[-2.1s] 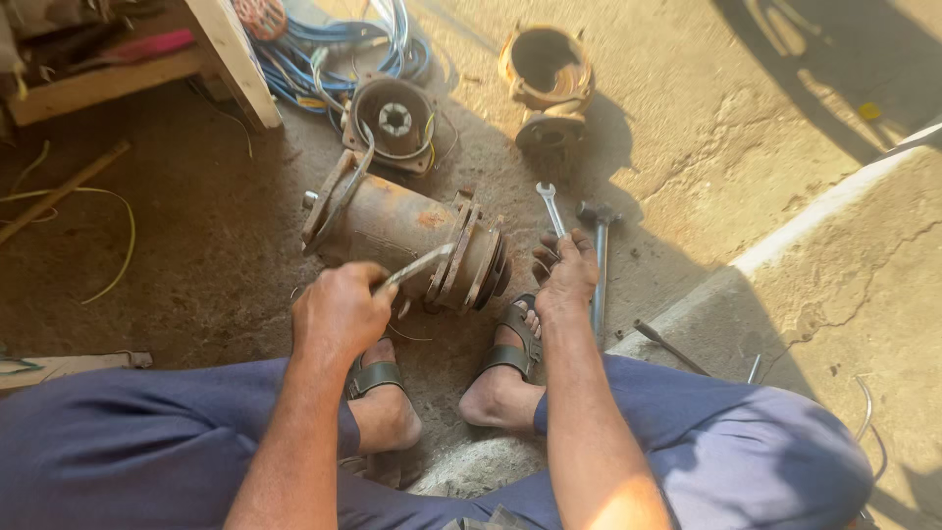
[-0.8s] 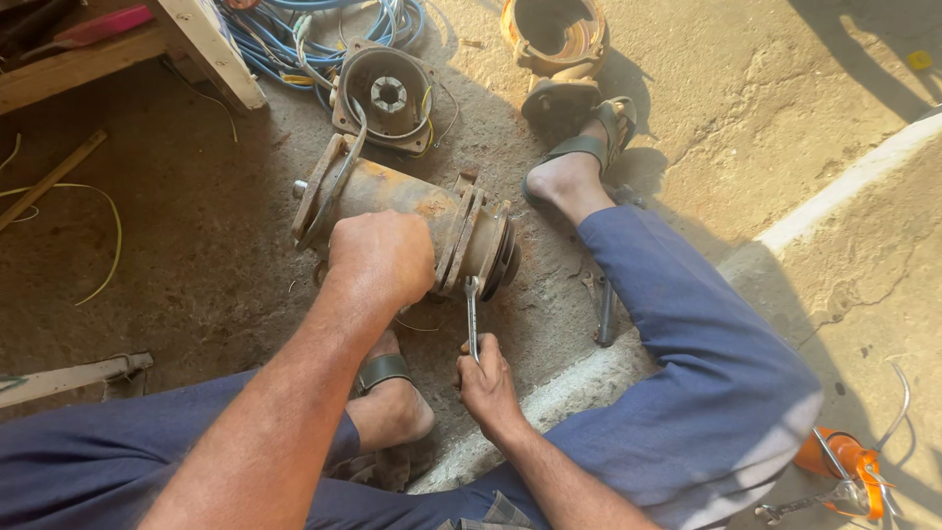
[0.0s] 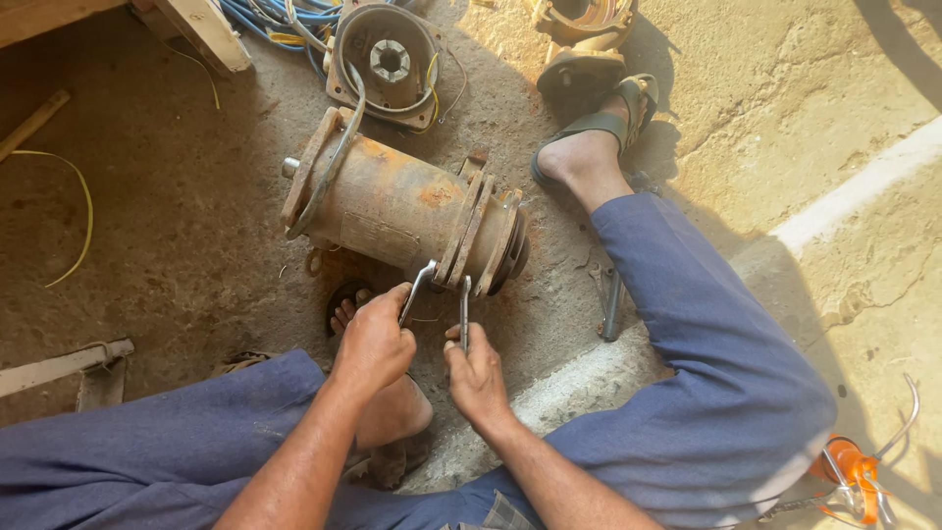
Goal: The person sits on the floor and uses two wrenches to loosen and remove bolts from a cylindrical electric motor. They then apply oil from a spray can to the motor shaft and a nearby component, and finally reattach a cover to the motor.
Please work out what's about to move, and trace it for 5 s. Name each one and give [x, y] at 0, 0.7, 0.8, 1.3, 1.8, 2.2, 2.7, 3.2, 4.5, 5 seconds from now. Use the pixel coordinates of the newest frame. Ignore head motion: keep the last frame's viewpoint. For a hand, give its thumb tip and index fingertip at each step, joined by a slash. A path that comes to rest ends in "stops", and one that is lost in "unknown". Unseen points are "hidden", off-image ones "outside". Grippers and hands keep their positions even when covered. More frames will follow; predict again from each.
offset ring wrench: [403, 312] [410, 280] [407, 283] [408, 284] [416, 279] [415, 272] [412, 276] [414, 276] [425, 281] [418, 269]
silver open-end wrench: [464, 319] [448, 317] [447, 320] [446, 325] [443, 315] [439, 312] [436, 320] [440, 320] [441, 327] [437, 318]
left hand: [394, 323]/[406, 280] [414, 283]/[417, 259] [417, 281]/[419, 257] [414, 282]/[417, 261] [417, 281]/[419, 261] [414, 276]/[419, 257] [411, 280]/[415, 261] [415, 275]/[418, 261] [414, 290]/[421, 273] [419, 277]/[420, 261]
right hand: [452, 342]/[451, 334] [435, 327]/[426, 324] [431, 334]/[429, 328] [431, 340]/[433, 334] [427, 326]/[425, 310] [408, 341]/[412, 332] [405, 347]/[408, 339] [422, 332]/[415, 320] [421, 331]/[418, 330] [416, 328]/[403, 324]

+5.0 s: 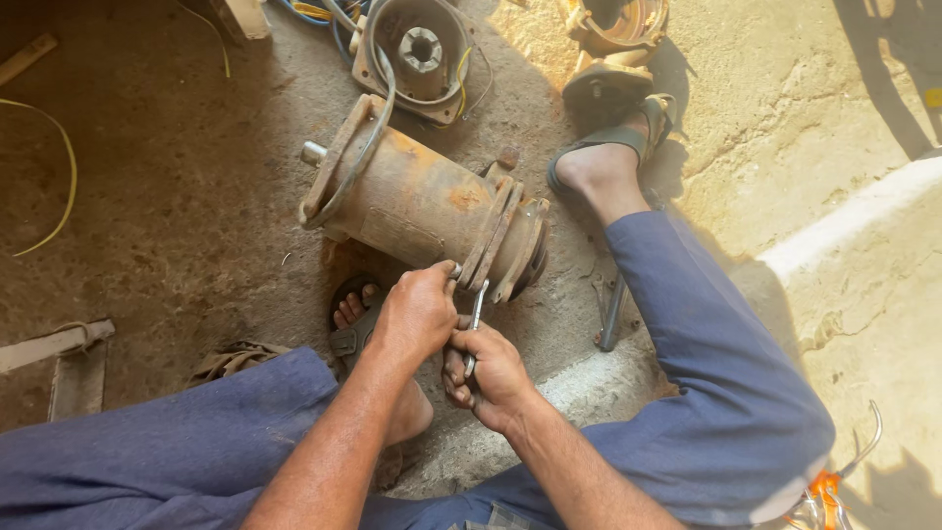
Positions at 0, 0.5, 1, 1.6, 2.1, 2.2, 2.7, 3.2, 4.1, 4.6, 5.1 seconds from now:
silver open-end wrench: [474, 327] [475, 329] [475, 327] [501, 345] [473, 328] [465, 320] [471, 321] [519, 371] [476, 310] [462, 337] [525, 353]
right hand: [451, 336]/[439, 331] [464, 332]/[459, 328] [459, 338]/[451, 334] [489, 367]/[481, 364] [457, 331]/[456, 329] [444, 324]/[442, 325] [460, 314]/[447, 333] [525, 381]/[531, 373] [464, 321]/[469, 327] [455, 315]/[443, 329] [532, 375]/[534, 354]

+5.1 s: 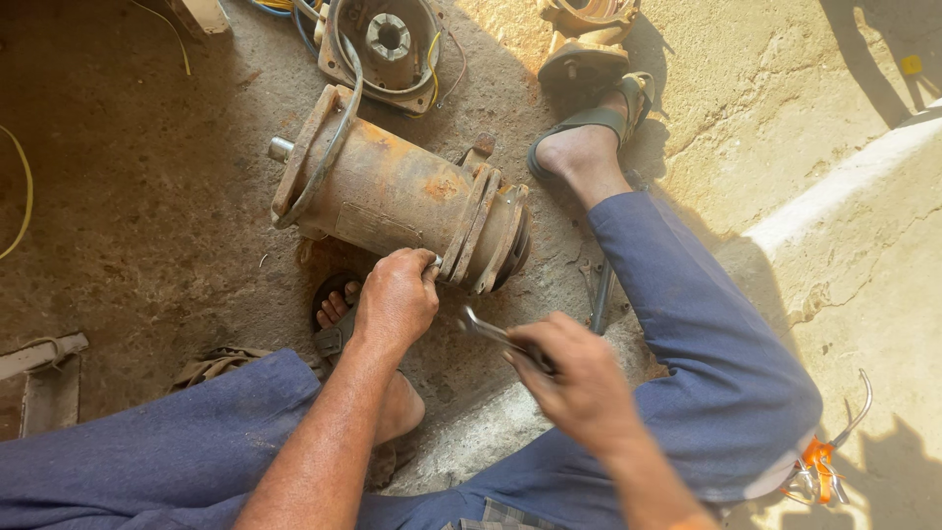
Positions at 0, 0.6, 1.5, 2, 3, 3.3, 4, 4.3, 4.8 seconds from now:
rusty cylindrical electric motor: [400, 191] [400, 191] [400, 191] [400, 191] [398, 194] [395, 187] [418, 206] [418, 206] [429, 205]
offset ring wrench: [433, 266] [433, 271] [431, 268] [432, 261] hidden hidden [433, 280] [434, 285] [223, 255]
silver open-end wrench: [508, 340] [459, 316] [461, 323] [459, 303] [452, 289] [460, 291] [497, 359] [483, 347] [480, 329]
left hand: [433, 267]/[433, 259] [433, 271]/[431, 262] [430, 267]/[430, 256] [432, 263]/[430, 256] [425, 276]/[432, 260] [424, 274]/[431, 266] [439, 290]/[429, 289] [441, 286]/[434, 294] [234, 223]/[249, 245]
right hand: [515, 362]/[516, 340] [453, 319]/[447, 332] [462, 293]/[443, 302] [464, 306]/[447, 332] [445, 331]/[464, 324] [465, 331]/[492, 341] [495, 376]/[495, 372] [491, 357]/[497, 349] [514, 280]/[543, 254]

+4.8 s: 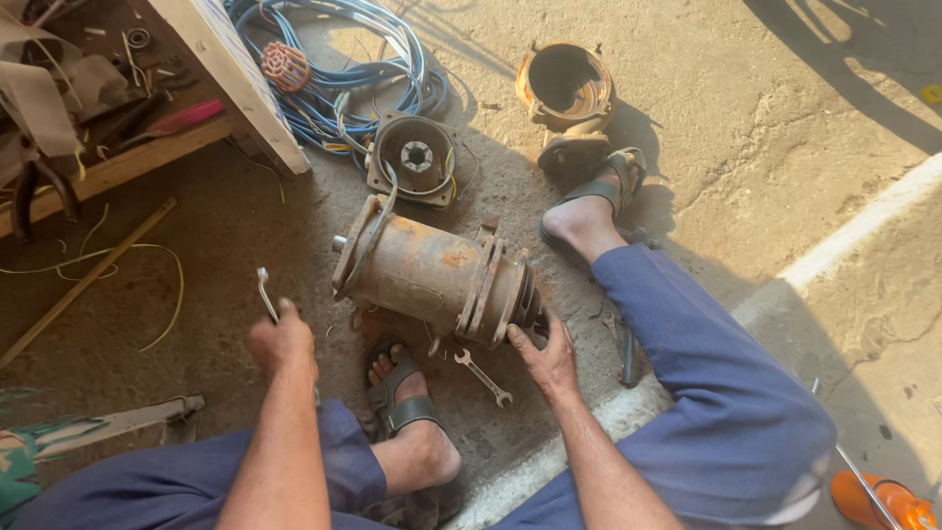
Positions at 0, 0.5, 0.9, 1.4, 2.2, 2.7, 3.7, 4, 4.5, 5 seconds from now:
offset ring wrench: [280, 327] [333, 335] [343, 345] [331, 300] [455, 370] [455, 382] [459, 351] [463, 338] [463, 339] [469, 330]
silver open-end wrench: [483, 378] [483, 378] [483, 378] [483, 378] hidden hidden [502, 346] [497, 338] [500, 345] [506, 337]
left hand: [287, 302]/[299, 318] [344, 323]/[345, 325] [352, 320]/[346, 317] [341, 269]/[334, 273] [458, 357]/[460, 350] [465, 342]/[473, 362] [463, 345]/[461, 333] [472, 349]/[453, 321] [467, 343]/[458, 321] [471, 343]/[465, 321]
right hand: [512, 332]/[545, 309] [499, 343]/[543, 292] [489, 333]/[531, 268] [495, 242]/[523, 233] [477, 392]/[483, 389] [471, 387]/[476, 370] [501, 347]/[503, 325] [494, 338]/[497, 319] [507, 347]/[494, 366] [516, 349]/[509, 360]

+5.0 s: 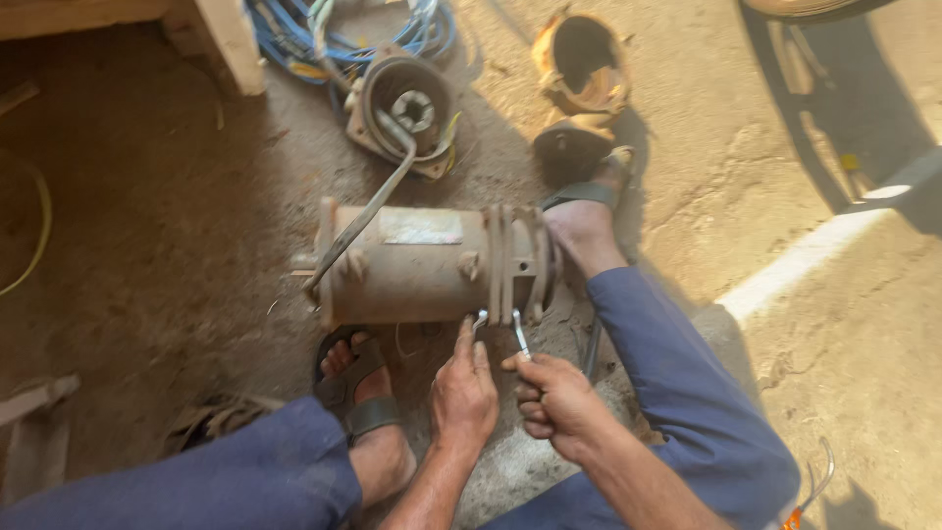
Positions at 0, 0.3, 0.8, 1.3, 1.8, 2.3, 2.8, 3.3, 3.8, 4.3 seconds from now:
offset ring wrench: [475, 330] [476, 336] [475, 349] [470, 338] [475, 322] [481, 320] [471, 336] [443, 369] [448, 353] [446, 359]
silver open-end wrench: [524, 347] [537, 366] [507, 343] [507, 332] [510, 331] [518, 339] [511, 353] [490, 353] [502, 349] hidden
left hand: [480, 346]/[468, 317] [483, 347]/[470, 317] [484, 355]/[471, 324] [479, 346]/[468, 317] [481, 340]/[469, 313] [484, 338]/[473, 311] [478, 346]/[465, 320] [456, 377]/[439, 374] [460, 345]/[446, 335] [457, 349]/[447, 336]
right hand: [524, 358]/[513, 368] [540, 379]/[531, 393] [515, 348]/[499, 353] [512, 341]/[482, 351] [519, 334]/[500, 367] [528, 331]/[512, 368] [503, 352]/[484, 367] [492, 372]/[492, 379] [505, 370]/[509, 356] [494, 359]/[495, 349]

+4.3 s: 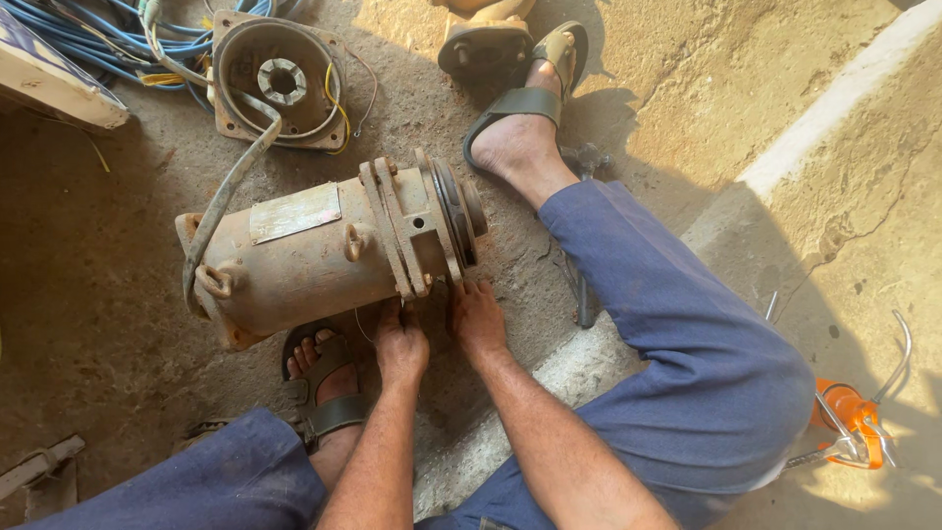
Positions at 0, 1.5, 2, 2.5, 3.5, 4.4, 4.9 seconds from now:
rusty cylindrical electric motor: [327, 250] [327, 250] [327, 250] [327, 250] [313, 188] [301, 157] [303, 158]
offset ring wrench: [402, 317] [416, 362] [418, 353] [427, 347] [404, 309] [398, 263] [401, 269]
silver open-end wrench: hidden hidden hidden [440, 288] [471, 252] [456, 247] [459, 242]
left hand: [406, 305]/[401, 294] [401, 297]/[408, 292] [405, 295]/[411, 291] [409, 297]/[409, 287] [396, 264]/[391, 249] [387, 201]/[386, 191] [389, 211]/[381, 202]
right hand: [458, 302]/[458, 292] [461, 317]/[457, 301] [476, 300]/[460, 264] [451, 324]/[444, 329] [469, 268]/[476, 278] [457, 262]/[459, 258] [458, 252]/[458, 248]

